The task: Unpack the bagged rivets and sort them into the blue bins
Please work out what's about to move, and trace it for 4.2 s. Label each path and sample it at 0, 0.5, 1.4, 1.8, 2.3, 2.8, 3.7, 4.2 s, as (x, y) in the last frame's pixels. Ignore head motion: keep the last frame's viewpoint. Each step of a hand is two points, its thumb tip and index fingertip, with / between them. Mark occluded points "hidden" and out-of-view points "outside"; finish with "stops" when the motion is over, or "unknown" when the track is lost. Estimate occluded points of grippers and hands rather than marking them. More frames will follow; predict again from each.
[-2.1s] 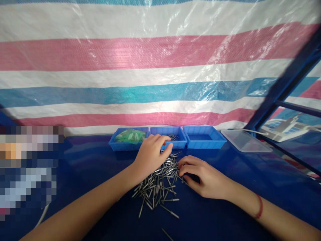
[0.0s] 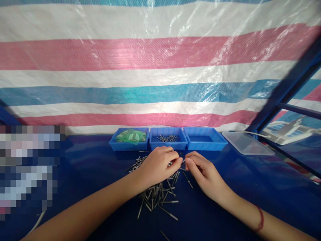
silver rivet: (183, 169) (182, 170) (182, 171) (184, 159) (184, 160) (189, 160) hidden hidden
left hand: (180, 158)/(175, 165) (183, 171)/(181, 170) (180, 170)/(178, 172) (182, 162)/(182, 161) (183, 162)/(184, 160) (184, 163)/(187, 164) (163, 158)/(168, 152) (157, 176)/(164, 174)
right hand: (188, 159)/(189, 173) (190, 155)/(191, 169) (185, 171)/(184, 175) (185, 162)/(186, 167) (185, 163)/(182, 163) (192, 166)/(192, 161) (183, 179)/(177, 181) (179, 179)/(176, 183)

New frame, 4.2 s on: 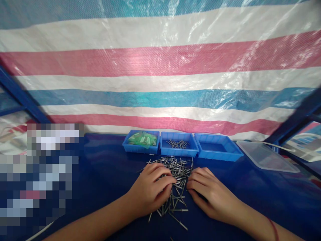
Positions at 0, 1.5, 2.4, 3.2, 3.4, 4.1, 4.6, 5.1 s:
silver rivet: hidden (177, 183) (183, 190) hidden hidden hidden hidden hidden
left hand: (169, 184)/(176, 182) (171, 182)/(174, 182) (176, 185)/(178, 189) (170, 158)/(174, 155) (166, 172)/(171, 172) (167, 178)/(172, 180) (167, 179)/(171, 181) (172, 182)/(175, 172)
right hand: (191, 189)/(187, 192) (181, 186)/(178, 184) (186, 194)/(191, 200) (191, 185)/(184, 185) (184, 184)/(177, 178) (180, 184)/(176, 187) (180, 179)/(180, 180) (183, 179)/(180, 181)

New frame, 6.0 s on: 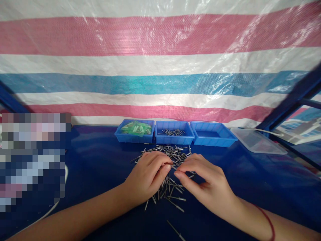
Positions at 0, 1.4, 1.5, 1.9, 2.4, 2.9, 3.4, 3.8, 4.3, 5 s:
silver rivet: hidden (176, 166) (176, 167) (176, 175) (177, 172) (176, 165) (175, 158) (175, 133) hidden hidden
left hand: (167, 165)/(171, 163) (171, 180)/(168, 184) (170, 174)/(171, 178) (173, 177)/(175, 179) (173, 173)/(174, 174) (170, 167)/(172, 166) (169, 166)/(170, 163) (158, 161)/(163, 159) (163, 167)/(167, 168) (169, 175)/(172, 174)
right hand: (179, 170)/(180, 172) (185, 166)/(179, 166) (184, 169)/(179, 169) (180, 178)/(178, 177) (180, 175)/(179, 174) (181, 169)/(177, 168) (180, 160)/(178, 165) (179, 135)/(179, 137) (188, 173)/(183, 174) (180, 179)/(177, 180)

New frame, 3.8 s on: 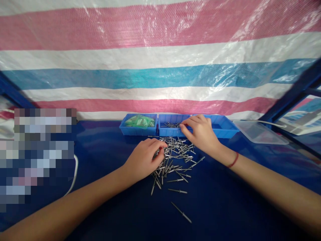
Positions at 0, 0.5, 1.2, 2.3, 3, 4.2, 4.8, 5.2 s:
silver rivet: hidden hidden hidden (183, 161) (184, 134) hidden hidden hidden
left hand: (163, 150)/(167, 149) (167, 156)/(171, 157) (173, 163)/(176, 163) (176, 160)/(180, 160) (166, 170)/(168, 171) (179, 150)/(181, 150) (178, 148)/(180, 148) (181, 151)/(182, 149)
right hand: (182, 126)/(182, 128) (191, 161)/(187, 163) (184, 165)/(181, 167) (187, 168)/(189, 171) (185, 137)/(185, 136) (181, 153)/(180, 156) (181, 149)/(181, 147) (183, 153)/(180, 152)

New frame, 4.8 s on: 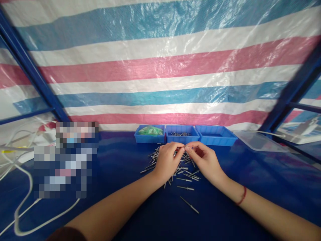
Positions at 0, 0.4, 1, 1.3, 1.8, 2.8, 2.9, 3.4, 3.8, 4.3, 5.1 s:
silver rivet: hidden hidden hidden hidden hidden hidden hidden hidden (183, 156) (183, 156) (182, 127)
left hand: (184, 149)/(185, 149) (186, 151)/(187, 149) (180, 126)/(182, 122) (174, 143)/(179, 143) (174, 158)/(179, 159) (175, 161)/(180, 162) (176, 161)/(180, 163) (176, 160)/(180, 161) (181, 158)/(182, 155) (179, 156)/(181, 157) (160, 149)/(162, 145)
right hand: (186, 148)/(186, 148) (188, 151)/(186, 152) (196, 151)/(191, 152) (193, 154)/(189, 155) (195, 154)/(190, 154) (194, 157)/(190, 157) (193, 157)/(191, 158) (197, 154)/(193, 155) (185, 156)/(184, 156) (185, 159)/(183, 157) (183, 127)/(185, 130)

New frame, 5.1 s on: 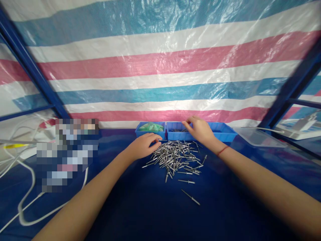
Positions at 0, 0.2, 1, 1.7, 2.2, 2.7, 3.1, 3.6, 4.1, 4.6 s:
pile of silver rivets: (174, 157) (174, 156) (184, 161) (180, 156) (183, 159) (185, 163) stops
silver rivet: hidden hidden hidden hidden hidden (192, 156) (191, 157) (192, 160) (185, 123) hidden
silver rivet: (187, 181) (187, 181) (187, 181) (196, 191) hidden hidden hidden hidden hidden hidden
left hand: (161, 145)/(163, 141) (170, 162)/(169, 145) (177, 154)/(183, 149) (205, 204)/(204, 194) (195, 174)/(196, 170) (190, 161)/(189, 156) (188, 159)/(189, 158) (189, 160)/(191, 161) (178, 151)/(182, 146) (176, 152)/(184, 151)
right hand: (183, 122)/(186, 126) (183, 131)/(184, 134) (199, 156)/(191, 155) (208, 161)/(204, 163) (200, 163)/(200, 166) (196, 154)/(197, 159) (191, 158)/(191, 164) (197, 165)/(194, 163) (186, 126)/(183, 125) (200, 157)/(195, 160)

